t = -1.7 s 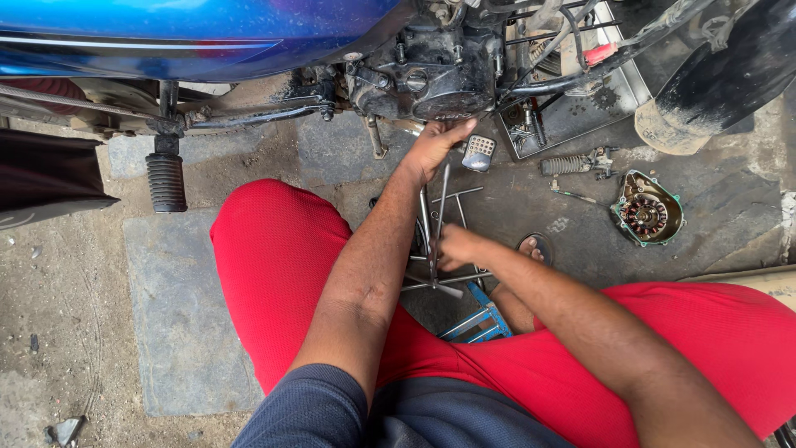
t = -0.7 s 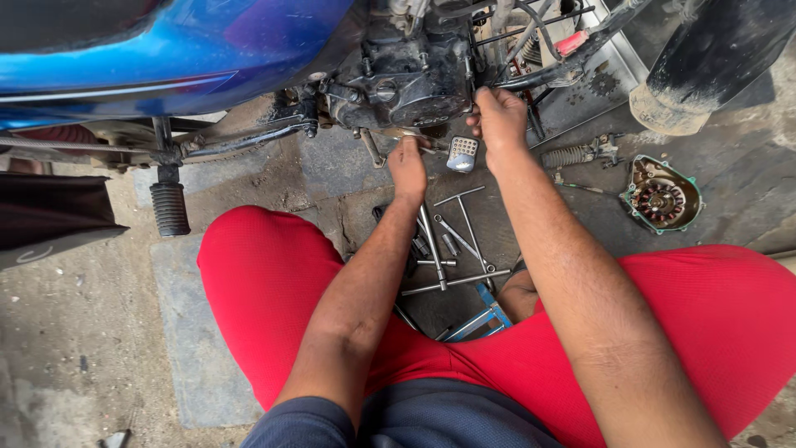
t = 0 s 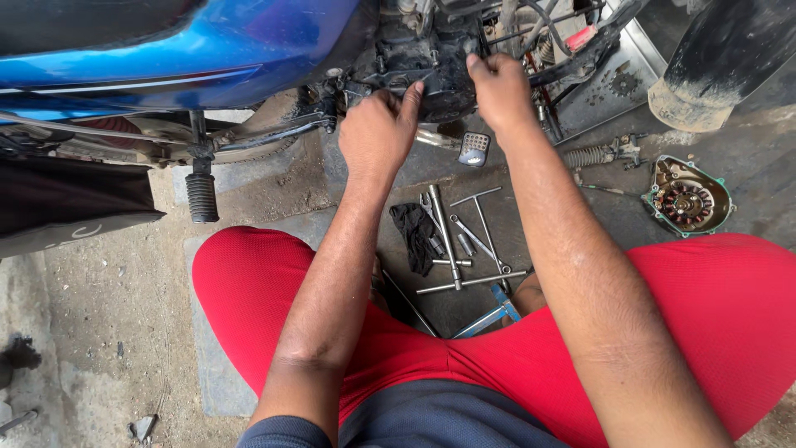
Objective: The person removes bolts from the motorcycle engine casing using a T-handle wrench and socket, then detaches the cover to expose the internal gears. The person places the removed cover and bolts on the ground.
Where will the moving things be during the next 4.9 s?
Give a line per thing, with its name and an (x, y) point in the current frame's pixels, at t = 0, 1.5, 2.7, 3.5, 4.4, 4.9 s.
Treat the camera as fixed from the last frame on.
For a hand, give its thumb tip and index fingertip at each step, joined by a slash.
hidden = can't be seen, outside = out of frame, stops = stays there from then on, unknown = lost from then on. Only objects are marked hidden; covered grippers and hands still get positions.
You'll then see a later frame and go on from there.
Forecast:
bunch of long steel bolts: hidden (342, 90) (384, 140) (371, 141) (359, 153) (334, 181)
left hand: (422, 88)/(399, 123) (364, 85)/(362, 95) (348, 104)/(363, 120) (356, 107)/(364, 122) (352, 140)/(373, 126) (328, 161)/(353, 164)
right hand: (473, 56)/(476, 68) (404, 81)/(416, 90) (376, 115)/(361, 116) (361, 118)/(357, 116) (346, 121)/(364, 130) (368, 110)/(348, 109)

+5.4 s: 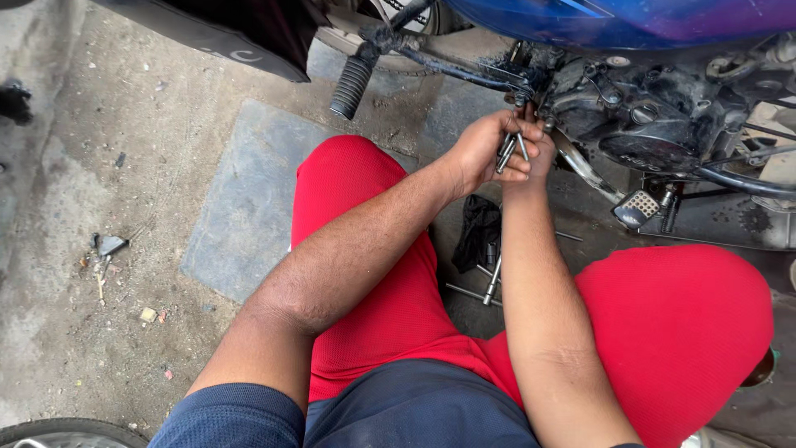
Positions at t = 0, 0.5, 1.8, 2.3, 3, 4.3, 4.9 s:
bunch of long steel bolts: (511, 149) (507, 143) hidden hidden hidden (593, 304) (576, 307)
left hand: (512, 126)/(537, 137) (499, 117)/(512, 129) (565, 214)/(553, 208) (480, 214)/(476, 198) (477, 211)/(473, 199) (560, 135)/(568, 129) (557, 150)/(565, 154)
right hand: (539, 122)/(531, 110) (523, 123)/(512, 127) (547, 202)/(542, 214) (561, 169)/(576, 167) (540, 176)/(541, 168) (596, 286)/(579, 294) (577, 291)/(561, 300)

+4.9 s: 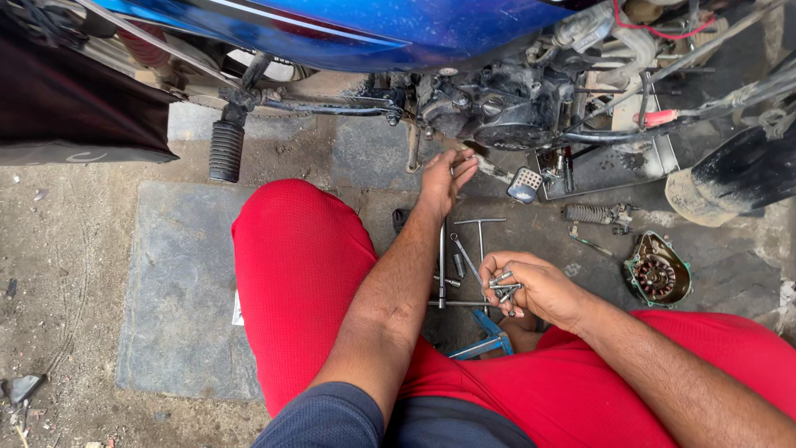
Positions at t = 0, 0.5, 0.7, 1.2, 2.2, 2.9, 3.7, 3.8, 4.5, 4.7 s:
bunch of long steel bolts: (504, 287) (501, 288) (501, 290) (492, 298) (501, 305) (502, 290) (515, 164) (513, 164) (509, 173) (505, 180)
left hand: (452, 148)/(461, 149) (472, 141)/(480, 143) (476, 142)/(485, 143) (469, 146)/(475, 152) (505, 149)/(500, 151) (504, 150)/(501, 161) (477, 155)/(469, 156) (465, 154)/(459, 156) (459, 155)/(467, 154) (456, 148)/(459, 153)
right hand: (500, 272)/(489, 285) (496, 273)/(485, 287) (494, 273)/(486, 289) (482, 284)/(471, 296) (489, 287)/(475, 301) (490, 275)/(481, 291) (512, 143)/(507, 137) (514, 142)/(508, 134) (507, 157)/(494, 138) (503, 164)/(489, 143)

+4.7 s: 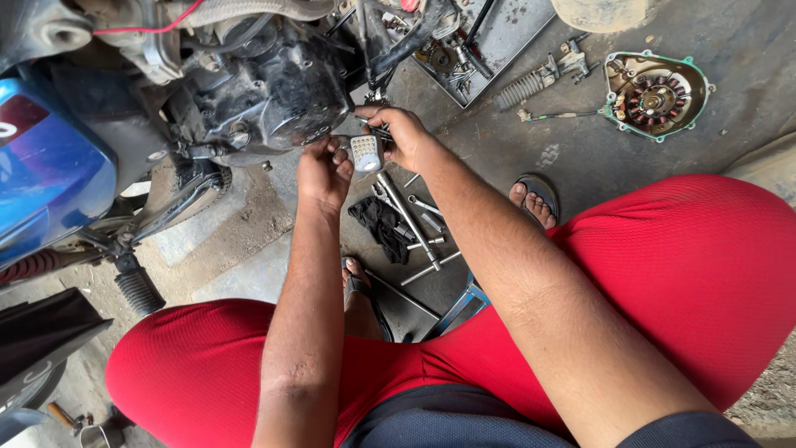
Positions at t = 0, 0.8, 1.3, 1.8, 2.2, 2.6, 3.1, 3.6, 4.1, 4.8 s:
dark engine clutch cover: (271, 107) (271, 107) (271, 107) (271, 107) (271, 107) (271, 107) (271, 107) (271, 107) (286, 109) (289, 108)
bunch of long steel bolts: (382, 132) (395, 134) (398, 138) (405, 173) (437, 124) outside outside hidden hidden hidden
left hand: (325, 135)/(328, 139) (343, 124)/(343, 124) (345, 127)/(345, 128) (369, 148)/(385, 141) (423, 143)/(432, 140) (334, 227)/(336, 204) (247, 153)/(263, 157) (216, 140)/(269, 121) (230, 125)/(270, 114) (247, 133)/(273, 116)
right hand: (371, 118)/(349, 106) (387, 114)/(364, 103) (392, 123)/(372, 116) (389, 142)/(382, 154) (432, 101)/(423, 109) (528, 5)/(526, 30) (434, 150)/(439, 143) (315, 37)/(360, 44) (293, 41)/(332, 35) (299, 42)/(339, 30)

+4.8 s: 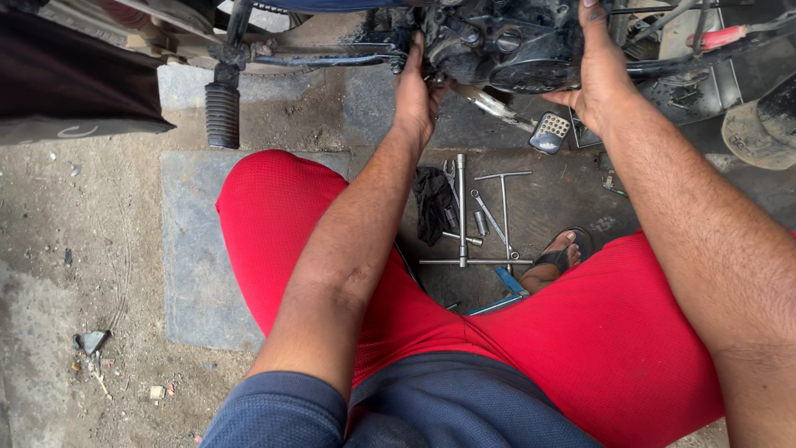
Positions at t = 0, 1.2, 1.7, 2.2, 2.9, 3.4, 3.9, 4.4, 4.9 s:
dark engine clutch cover: (504, 50) (512, 53) (514, 55) (514, 64) (515, 74) (494, 72) (487, 66) (513, 68) (513, 59)
stator cover with copper coils: (711, 226) (711, 226) (711, 226) (711, 226) (711, 226) (711, 226) (702, 231) (526, 159) (464, 103)
left hand: (416, 39)/(432, 42) (424, 25)/(443, 36) (426, 29)/(449, 36) (429, 29)/(446, 37) (434, 34)/(448, 37) (406, 38)/(436, 47) (396, 38)/(431, 46) (417, 38)/(446, 48) (432, 26)/(453, 42)
right hand: (594, 6)/(575, 19) (595, 7)/(572, 27) (594, 9)/(558, 27) (593, 15)/(566, 33) (587, 27)/(568, 37) (695, 212)/(654, 217) (697, 238)/(676, 222) (544, 173)/(530, 180) (488, 123)/(481, 119)

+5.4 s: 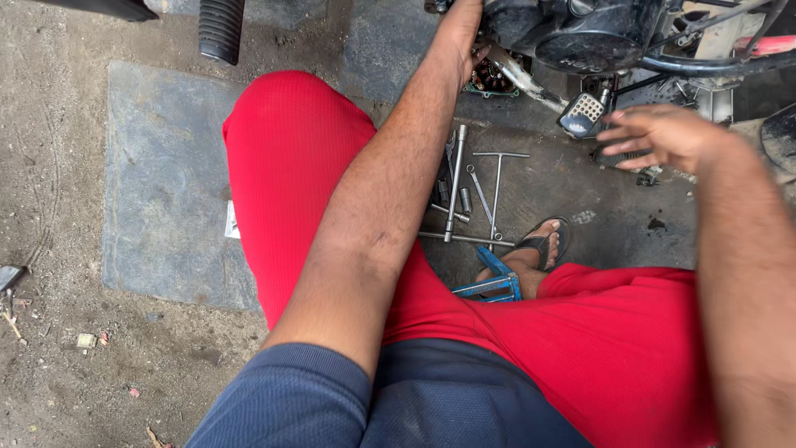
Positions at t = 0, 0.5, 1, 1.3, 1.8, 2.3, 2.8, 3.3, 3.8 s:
dark engine clutch cover: (566, 30) (565, 18) (564, 21) (563, 21) (561, 23) (556, 31) (576, 34) (610, 68) (550, 193)
left hand: outside outside outside outside outside outside/(476, 10) (481, 27)/(493, 65) (503, 80)/(479, 94) (487, 138)/(486, 141)
right hand: (617, 113)/(608, 118) (677, 15)/(618, 14) outside/(632, 11) outside/(622, 4) outside/(611, 8) outside/(628, 13) outside/(616, 3) (736, 11)/(645, 35) (621, 175)/(610, 145)

